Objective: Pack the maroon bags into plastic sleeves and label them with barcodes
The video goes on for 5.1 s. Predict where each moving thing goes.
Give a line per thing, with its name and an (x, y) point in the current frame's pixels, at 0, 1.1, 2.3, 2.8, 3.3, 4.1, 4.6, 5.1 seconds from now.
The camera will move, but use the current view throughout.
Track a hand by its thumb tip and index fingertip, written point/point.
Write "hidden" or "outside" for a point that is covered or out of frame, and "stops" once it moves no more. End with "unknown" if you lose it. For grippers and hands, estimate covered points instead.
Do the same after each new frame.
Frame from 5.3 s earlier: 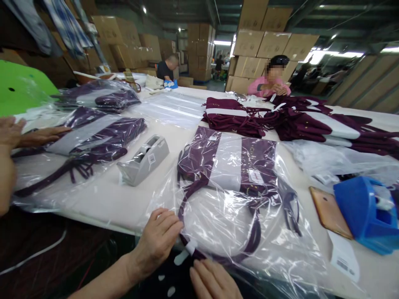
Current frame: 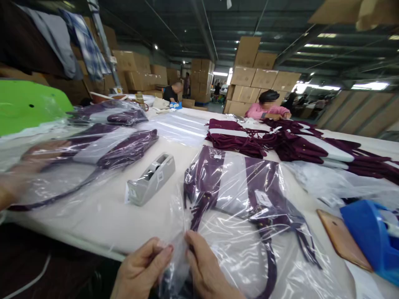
maroon bag in clear plastic sleeve: (234, 209) (235, 202) (234, 200) (229, 198) (229, 196) (233, 202) (232, 196) (233, 199)
right hand: (192, 251)/(187, 233) (238, 208)/(234, 217) (345, 223)/(341, 224) outside outside (329, 248)/(326, 246) (243, 205)/(242, 209) (235, 209)/(240, 207)

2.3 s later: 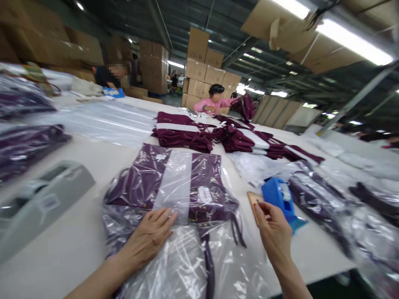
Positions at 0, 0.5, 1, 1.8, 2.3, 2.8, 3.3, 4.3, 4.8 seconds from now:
left hand: (171, 229)/(178, 217) (168, 232)/(176, 218) (165, 231)/(175, 216) (184, 234)/(185, 213) (187, 236)/(185, 214) (187, 237)/(185, 215) (184, 235)/(184, 214) (176, 234)/(183, 218) (176, 234)/(181, 218)
right hand: (257, 206)/(257, 206) (300, 208)/(300, 213) (312, 236)/(312, 239) (247, 236)/(246, 232) (182, 211)/(182, 216) (177, 216)/(183, 212) (183, 211)/(186, 208) (297, 203)/(299, 211) (309, 231)/(308, 233)

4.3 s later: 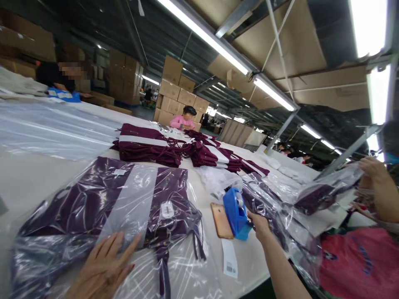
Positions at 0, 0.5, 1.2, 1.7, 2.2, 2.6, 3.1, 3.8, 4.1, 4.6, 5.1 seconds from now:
maroon bag in clear plastic sleeve: (125, 226) (126, 225) (133, 230) (128, 225) (132, 221) (132, 222) (132, 222) (129, 229) (123, 237) (125, 233) (125, 237)
left hand: (128, 260)/(139, 238) (128, 260)/(137, 239) (135, 259)/(141, 235) (145, 253)/(148, 234) (149, 254)/(147, 236) (147, 257)/(147, 239) (142, 253)/(144, 233) (131, 260)/(142, 236) (122, 271)/(135, 253) (180, 264)/(183, 236) (184, 268)/(185, 241)
right hand: (247, 207)/(248, 215) (253, 230)/(254, 232) (218, 231)/(220, 232) (128, 229)/(128, 232) (122, 235)/(125, 233) (110, 247)/(123, 231) (125, 229)/(135, 222) (158, 223)/(154, 228) (209, 278)/(212, 270) outside outside

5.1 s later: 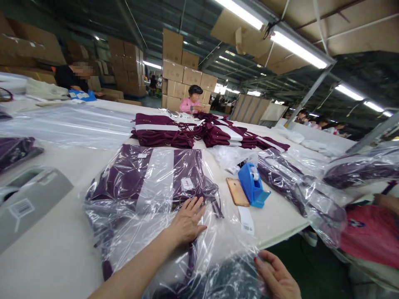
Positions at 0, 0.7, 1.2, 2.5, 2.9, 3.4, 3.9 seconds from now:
left hand: (206, 226)/(205, 207) outside/(239, 286) outside/(260, 295) (178, 221)/(181, 229) (161, 213)/(161, 223) (154, 208)/(156, 213) (150, 209)/(150, 214)
right hand: (257, 256)/(257, 251) (264, 289)/(264, 277) outside (192, 213)/(190, 206) (193, 195)/(197, 200) (190, 192)/(195, 199) (189, 191)/(194, 194)

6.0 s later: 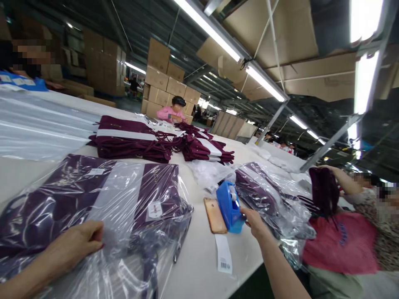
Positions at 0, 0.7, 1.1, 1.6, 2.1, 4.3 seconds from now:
maroon bag in clear plastic sleeve: (112, 224) (112, 226) (106, 235) (106, 237) (111, 228) (112, 230)
left hand: (95, 243)/(94, 245) (96, 244)/(89, 245) (97, 243)/(95, 245) (101, 249)/(102, 242) (102, 250)/(107, 239) unknown
right hand: (239, 205)/(241, 211) (242, 226)/(242, 230) (235, 236)/(236, 238) (116, 255)/(123, 261) (118, 236)/(119, 239) (118, 248)/(104, 248)

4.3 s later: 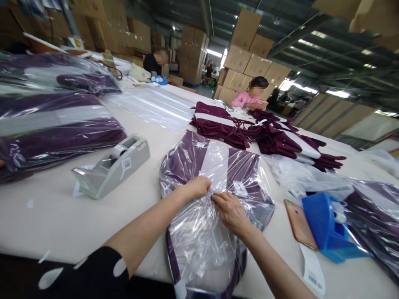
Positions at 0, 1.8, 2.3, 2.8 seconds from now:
maroon bag in clear plastic sleeve: (213, 189) (213, 196) (212, 199) (213, 200)

